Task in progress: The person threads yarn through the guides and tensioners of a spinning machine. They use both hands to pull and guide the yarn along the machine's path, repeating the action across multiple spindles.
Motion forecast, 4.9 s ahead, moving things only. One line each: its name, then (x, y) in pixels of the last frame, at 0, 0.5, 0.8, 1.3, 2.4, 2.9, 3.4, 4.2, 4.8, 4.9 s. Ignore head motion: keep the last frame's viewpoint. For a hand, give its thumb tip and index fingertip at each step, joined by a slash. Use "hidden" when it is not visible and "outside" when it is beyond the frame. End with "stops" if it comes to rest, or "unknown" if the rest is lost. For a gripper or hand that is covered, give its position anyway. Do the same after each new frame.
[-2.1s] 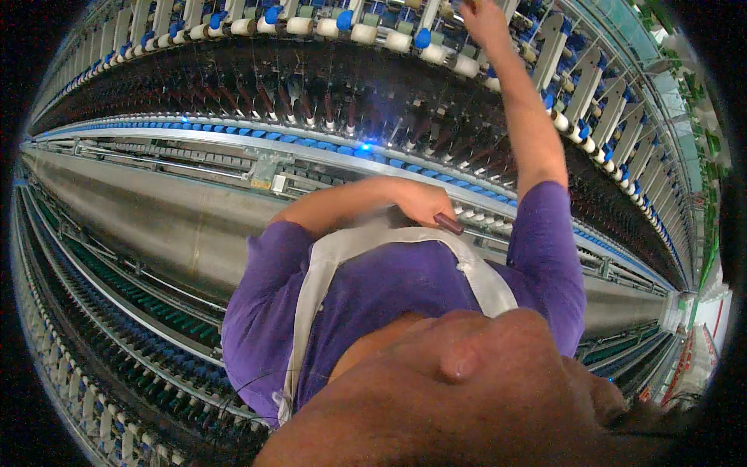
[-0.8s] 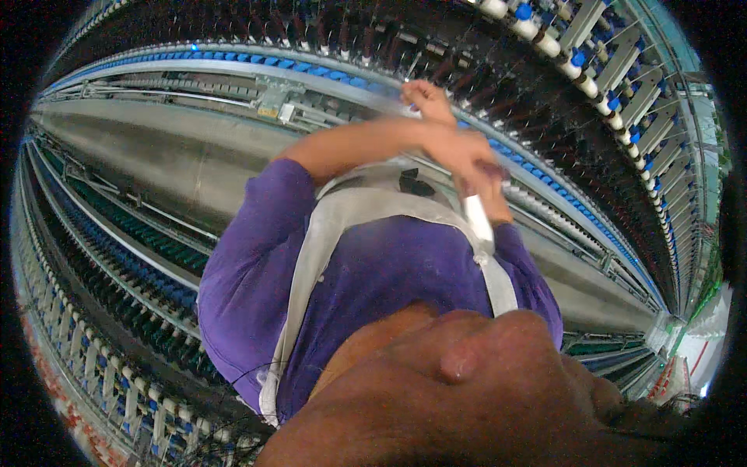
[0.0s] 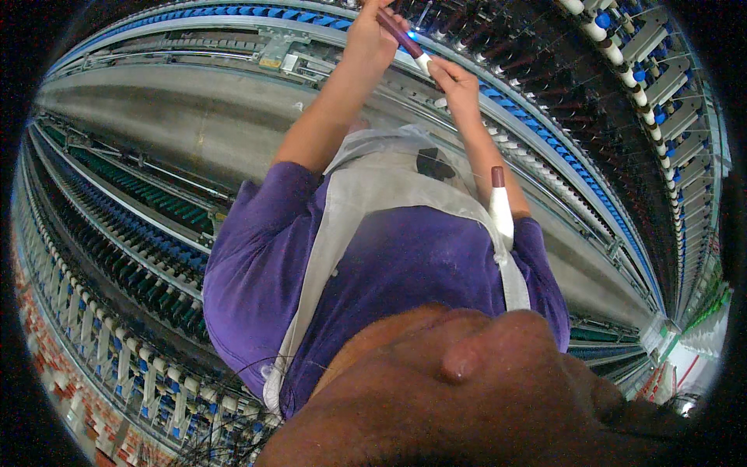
maroon bobbin with a small white yarn band: (405, 41) (399, 46) (393, 52) (392, 44) (237, 63) (274, 28) (283, 24) (282, 20) (415, 22) (409, 12)
left hand: outside (381, 1)/(385, 11) (362, 6)/(370, 16) (386, 12)/(406, 22) (253, 47)/(248, 54) (285, 16)/(276, 17) (288, 9)/(282, 12) (297, 17)/(289, 21) (418, 5)/(415, 5) outside
right hand: (430, 68)/(427, 60) (429, 65)/(426, 69) (420, 63)/(416, 65) (405, 50)/(398, 52) (401, 45)/(418, 32) (422, 39)/(431, 49) (432, 42)/(442, 54) (411, 35)/(412, 45) (466, 10)/(459, 12) (465, 17)/(458, 19)

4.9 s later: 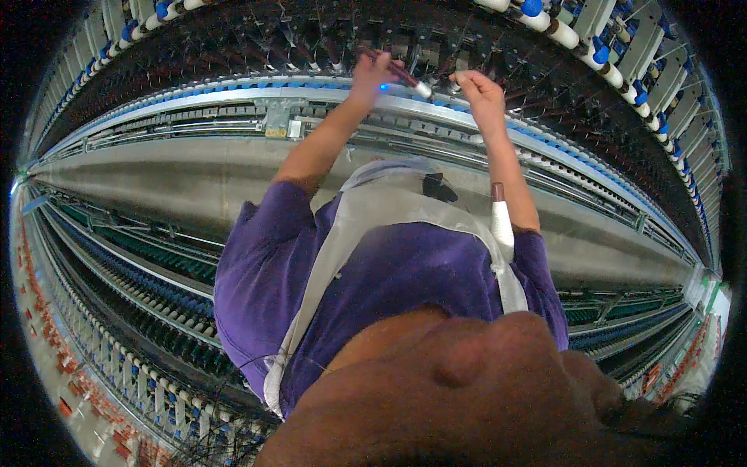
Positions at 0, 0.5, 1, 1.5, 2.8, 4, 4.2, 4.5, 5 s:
maroon bobbin with a small white yarn band: (400, 72) (410, 44) (424, 44) hidden hidden hidden hidden hidden hidden
full white yarn bobbin with a maroon tip: (501, 222) (501, 222) (501, 222) (501, 222) (501, 222) (501, 222) (513, 190) (513, 235) (513, 235)
left hand: (385, 55)/(385, 55) (418, 40)/(408, 32) (436, 51)/(426, 41) (426, 60)/(412, 57) (383, 148)/(380, 137) (475, 130)/(497, 123) (463, 208)/(483, 203) (425, 158)/(426, 167) (356, 89)/(367, 91)
right hand: (459, 77)/(452, 78) (450, 86)/(444, 87) (476, 71)/(466, 68) (491, 64)/(481, 58) (471, 47)/(476, 44) outside outside (426, 36)/(431, 31) (406, 107)/(411, 103)

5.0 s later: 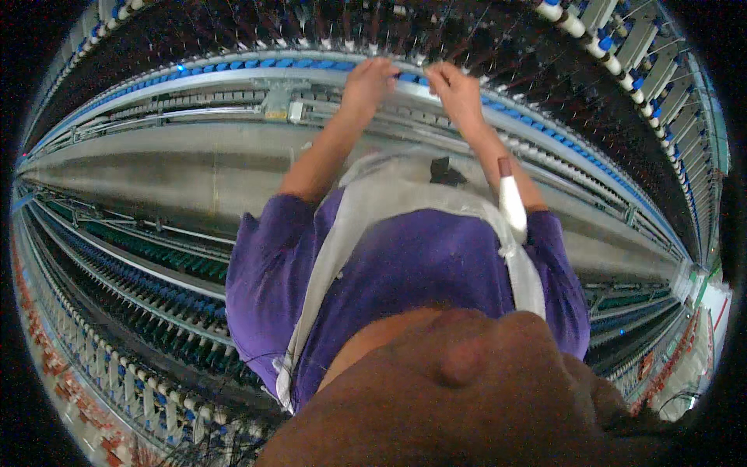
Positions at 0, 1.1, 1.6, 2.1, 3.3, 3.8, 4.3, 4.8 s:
left hand: (375, 62)/(385, 64) (384, 98)/(386, 84) unknown
right hand: (427, 78)/(431, 76) (434, 112)/(434, 112) (479, 123)/(475, 127) (460, 94)/(457, 95) (456, 83)/(455, 91) (469, 93)/(466, 99) (439, 86)/(441, 91) (456, 85)/(456, 91)

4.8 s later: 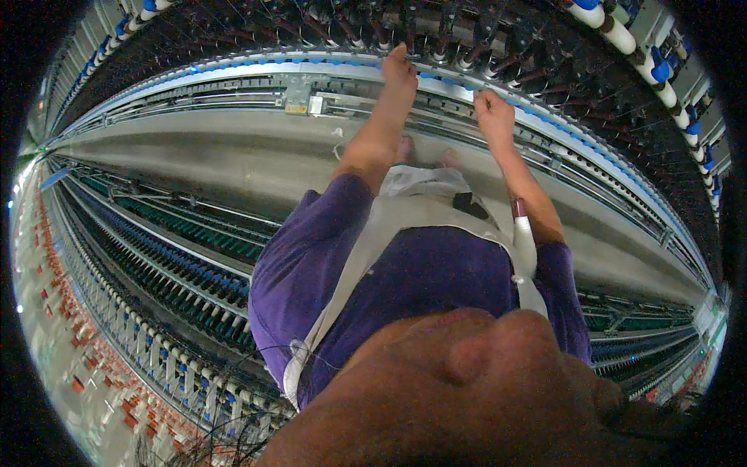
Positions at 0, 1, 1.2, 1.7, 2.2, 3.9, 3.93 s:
left hand: (402, 46)/(401, 46) (426, 78)/(407, 45) (425, 77)/(406, 44) (430, 83)/(405, 54) (334, 42)/(337, 47) (469, 90)/(471, 92) (473, 91)/(475, 93)
right hand: (476, 94)/(478, 99) (453, 72)/(459, 78) (457, 77)/(461, 82) outside (374, 69)/(377, 61) (474, 82)/(481, 68) (487, 101)/(496, 86)

